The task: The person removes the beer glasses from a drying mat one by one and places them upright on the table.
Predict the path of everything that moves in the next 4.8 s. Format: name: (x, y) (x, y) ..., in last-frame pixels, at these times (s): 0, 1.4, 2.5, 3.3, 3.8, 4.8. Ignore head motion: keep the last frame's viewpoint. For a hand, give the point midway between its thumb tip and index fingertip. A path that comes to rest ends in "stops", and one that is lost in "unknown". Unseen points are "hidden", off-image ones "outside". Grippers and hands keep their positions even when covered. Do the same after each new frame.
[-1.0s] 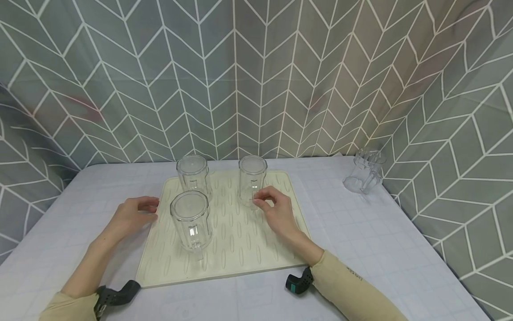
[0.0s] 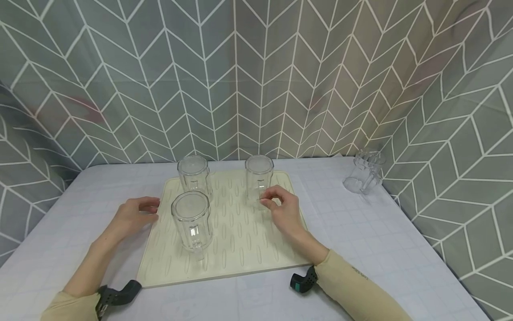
clear beer mug with handle: (259, 179) (268, 175) (273, 179) (273, 180) (271, 181) (265, 182)
left hand: (154, 211) (154, 211) (154, 211) (154, 212) (152, 206) (159, 180)
right hand: (259, 200) (272, 198) (279, 206) (279, 210) stops

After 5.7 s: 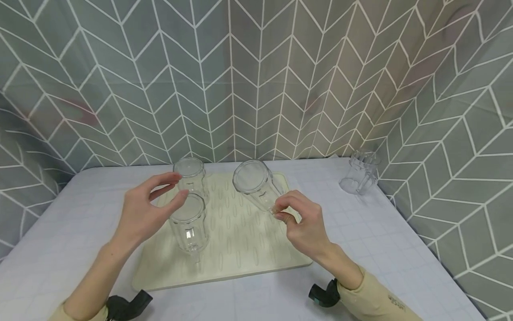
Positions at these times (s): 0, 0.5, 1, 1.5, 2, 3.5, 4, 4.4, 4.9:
clear beer mug with handle: (257, 185) (255, 185) (252, 188) (251, 192) (249, 195) (240, 192) (235, 188) (232, 184) (230, 181)
left hand: (179, 186) (201, 192) (226, 193) (233, 195) (235, 196) (228, 196) (221, 191) (217, 189) (214, 186)
right hand: (274, 213) (272, 214) (271, 216) (270, 217) (268, 220) (261, 219) (266, 211) stops

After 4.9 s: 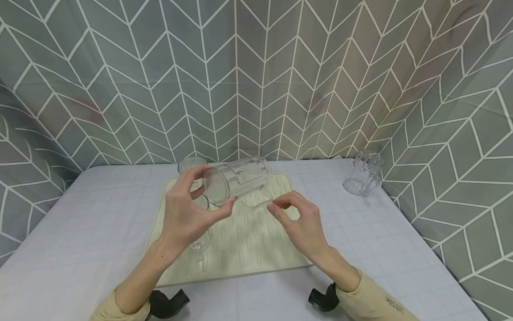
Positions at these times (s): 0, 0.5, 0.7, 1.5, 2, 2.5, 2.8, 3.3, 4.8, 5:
clear beer mug with handle: (235, 180) (236, 178) (238, 179) (247, 177) (251, 176) (252, 179) (255, 181) (257, 186) (262, 187) (262, 186)
left hand: (219, 185) (219, 185) (221, 185) (229, 189) (232, 194) (235, 200) (238, 203) (241, 208) (209, 184) (198, 177)
right hand: (268, 208) (266, 210) (267, 208) (274, 201) (277, 198) (280, 198) (281, 199) (282, 204) (277, 213) (276, 213)

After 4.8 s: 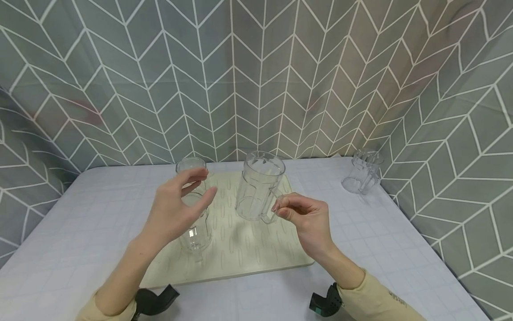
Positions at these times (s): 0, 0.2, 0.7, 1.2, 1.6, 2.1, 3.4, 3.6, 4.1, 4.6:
clear beer mug with handle: (260, 185) (259, 185) (261, 186) (263, 186) (264, 187) (266, 187) (280, 187) (284, 186) (292, 182) (306, 175)
left hand: (207, 183) (195, 176) (163, 165) (150, 178) (152, 193) (155, 201) stops
right hand: (275, 211) (274, 211) (274, 211) (275, 209) (276, 208) (278, 205) (293, 205) (296, 203) (305, 198) (318, 188)

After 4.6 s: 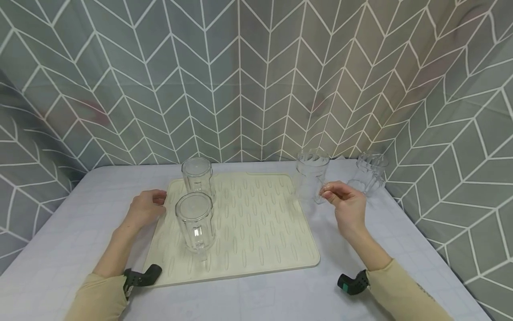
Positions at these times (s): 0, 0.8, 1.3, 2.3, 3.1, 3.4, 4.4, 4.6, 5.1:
clear beer mug with handle: (310, 177) (326, 174) (333, 177) (340, 175) stops
right hand: (322, 190) (337, 185) (345, 185) (352, 188) (352, 190) (352, 188) (357, 186) stops

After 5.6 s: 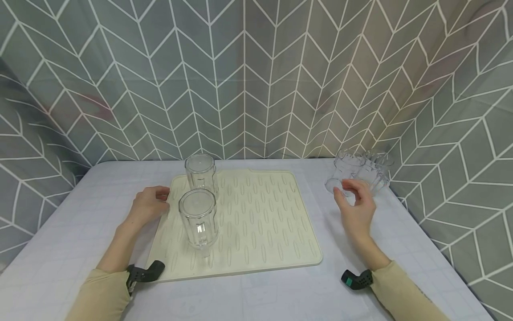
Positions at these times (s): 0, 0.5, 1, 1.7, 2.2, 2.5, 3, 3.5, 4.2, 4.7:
right hand: (341, 186) (322, 191) (304, 194) (266, 211) (242, 223) (224, 233) (204, 246) (199, 251) (202, 251) (204, 250)

